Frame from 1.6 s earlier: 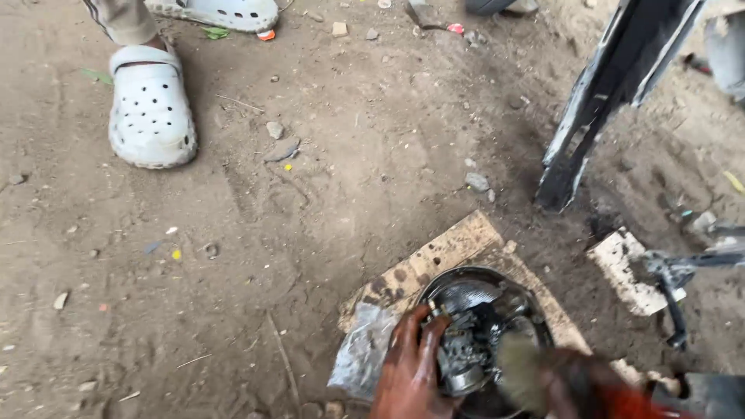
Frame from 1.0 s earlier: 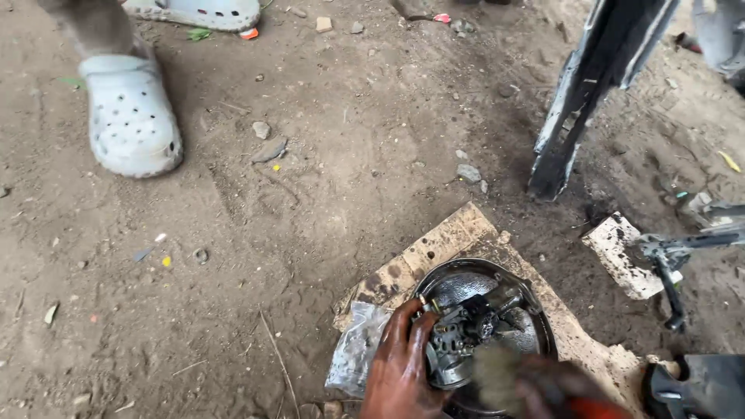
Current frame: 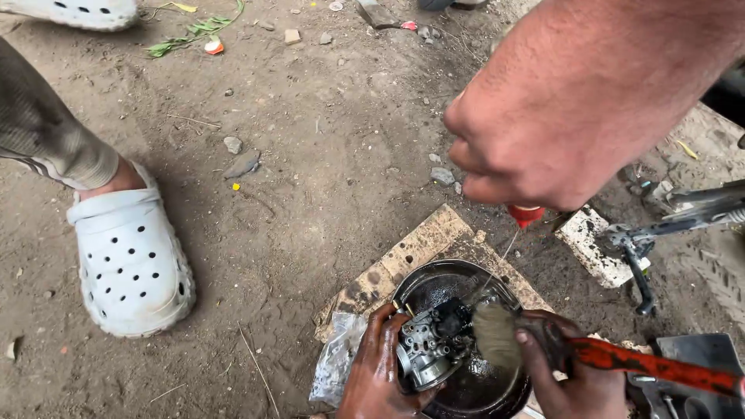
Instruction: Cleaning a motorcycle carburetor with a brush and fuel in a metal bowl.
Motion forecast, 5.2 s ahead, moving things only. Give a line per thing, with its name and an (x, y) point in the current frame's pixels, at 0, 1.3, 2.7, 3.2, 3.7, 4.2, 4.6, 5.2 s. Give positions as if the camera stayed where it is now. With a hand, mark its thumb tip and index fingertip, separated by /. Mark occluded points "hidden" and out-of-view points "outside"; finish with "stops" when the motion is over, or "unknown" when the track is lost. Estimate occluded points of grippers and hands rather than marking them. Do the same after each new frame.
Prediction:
metal carburetor: (433, 343) (421, 323) (421, 303) (420, 290) (434, 285) (424, 289) (446, 287) (446, 295)
red-handled paintbrush: (565, 349) (523, 295) (531, 333) (531, 324) (503, 335) (507, 325) (507, 328) (539, 318)
left hand: (434, 393)/(404, 315) (436, 347)/(390, 288) (434, 318)/(388, 275) (435, 308)/(407, 278) (447, 284)/(407, 281) (446, 293)/(413, 287) (423, 294)/(409, 303) (432, 291)/(417, 289)
right hand: (517, 343)/(521, 326) (514, 305)/(523, 299) (508, 329)/(505, 313) (497, 315)/(512, 298) (536, 302)/(537, 294) (493, 338)/(482, 302) (503, 338)/(492, 310) (493, 319)/(501, 280)

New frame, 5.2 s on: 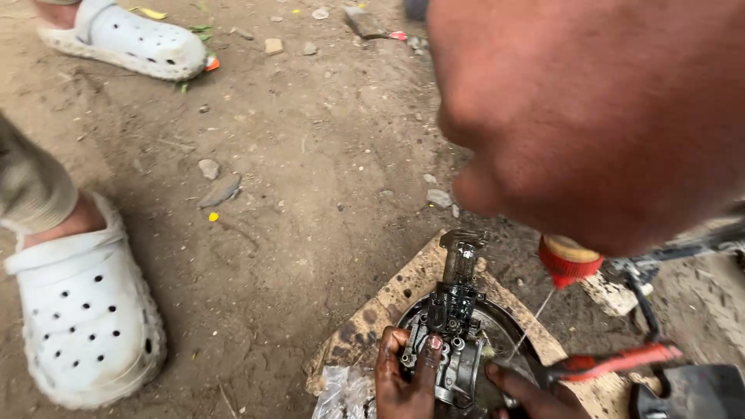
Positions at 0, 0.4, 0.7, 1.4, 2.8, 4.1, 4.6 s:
metal carburetor: (452, 347) (451, 336) (438, 333) (431, 342) (441, 331) (464, 350) (462, 346)
red-handled paintbrush: (553, 372) (548, 356) (494, 401) (520, 395) (480, 397) (584, 392) (552, 406)
left hand: (436, 342)/(419, 340) (430, 333)/(414, 336) (424, 338)/(412, 334) (409, 329)/(400, 339) (429, 323)/(413, 323) (435, 341)/(412, 341) (461, 332)/(436, 325)
right hand: (502, 372)/(509, 327) (495, 382)/(495, 371) (491, 401)/(475, 357) (518, 408)/(510, 368) (485, 412)/(475, 380) (570, 383)/(572, 359) unknown

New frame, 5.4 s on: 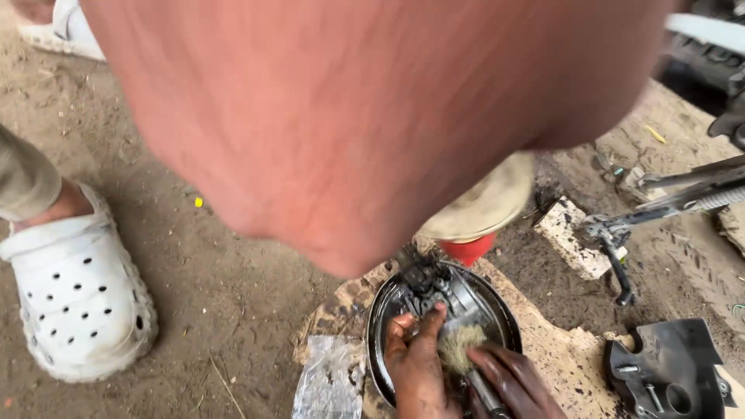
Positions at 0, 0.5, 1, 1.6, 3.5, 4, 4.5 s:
metal carburetor: (435, 305) (471, 310) (474, 329) (444, 334) (430, 350) (436, 361) (418, 341)
red-handled paintbrush: (484, 390) (519, 389) (527, 406) (553, 356) hidden (483, 382) (515, 367)
left hand: (439, 309)/(420, 317) (416, 339)/(422, 285) (425, 308)/(482, 273) (415, 351)/(445, 275) (386, 380)/(423, 290) (393, 399)/(446, 309) (384, 376)/(423, 286)
right hand: (481, 388)/(480, 355) (497, 370)/(510, 350) (512, 395)/(515, 370) (497, 399)/(488, 366) unknown

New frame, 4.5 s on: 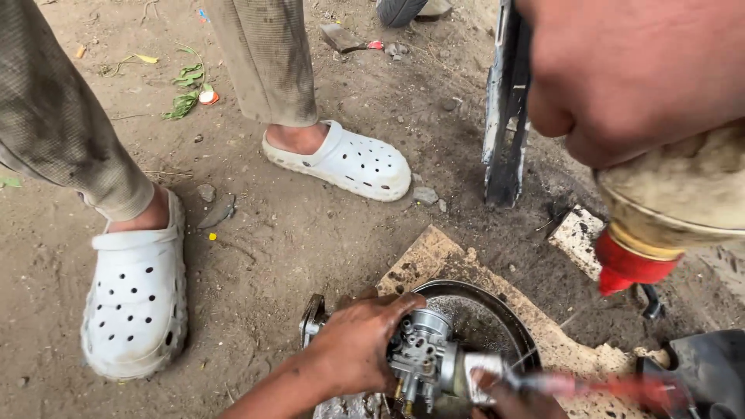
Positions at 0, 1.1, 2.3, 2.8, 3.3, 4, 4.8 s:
metal carburetor: (419, 355) (412, 363) (413, 355) (421, 356) (425, 361) (411, 347) (410, 342)
red-handled paintbrush: (524, 382) (578, 388) hidden hidden hidden hidden (460, 377)
left hand: (387, 391)/(421, 300) (390, 398)/(405, 306) (389, 375)/(401, 300) (409, 369)/(410, 300) (405, 381)/(418, 310) (381, 382)/(415, 292) (395, 374)/(419, 293)
right hand: (487, 393)/(481, 364) (553, 389)/(541, 371) unknown

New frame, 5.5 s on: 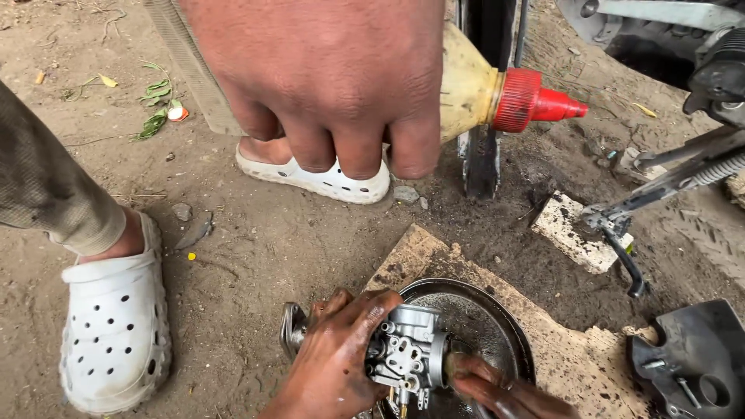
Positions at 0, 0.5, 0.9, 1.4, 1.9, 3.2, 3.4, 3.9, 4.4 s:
metal carburetor: (403, 351) (415, 365) (417, 357) (428, 360) (437, 370) (429, 363) (421, 364) (426, 365) (433, 351)
red-handled paintbrush: (477, 379) (472, 407) (545, 385) (578, 364) (567, 371) (586, 350) (512, 383) (516, 379) hidden
left hand: (370, 374)/(393, 303) (370, 369)/(418, 308) (412, 394)/(399, 298) (421, 397)/(402, 302) (424, 390)/(412, 309) (423, 374)/(402, 304) (414, 364)/(400, 315) (408, 384)/(394, 309) (416, 347)/(414, 310)
right hand: (484, 407)/(466, 382) (473, 408)/(459, 386) (522, 391)/(513, 354) (556, 360)/(554, 332) (531, 369)/(528, 343) (531, 367)/(535, 347) (529, 367)/(508, 357) (542, 395)/(537, 378) unknown

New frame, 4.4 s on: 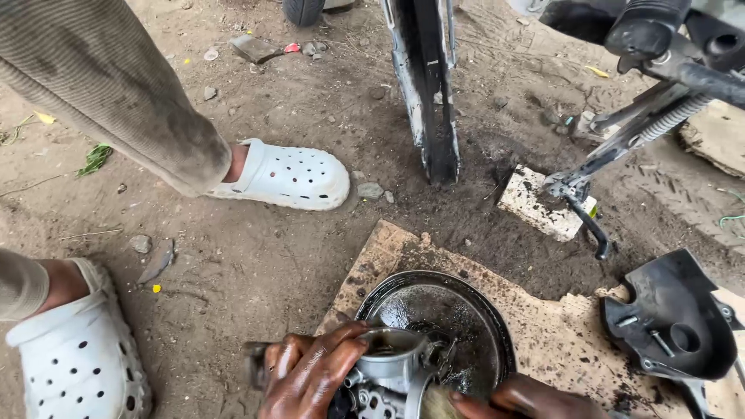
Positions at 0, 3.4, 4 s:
metal carburetor: (384, 378) (376, 330) (373, 352)
red-handled paintbrush: hidden (438, 366) (427, 400)
left hand: (364, 378)/(362, 336) outside/(378, 384) (360, 398)/(368, 361)

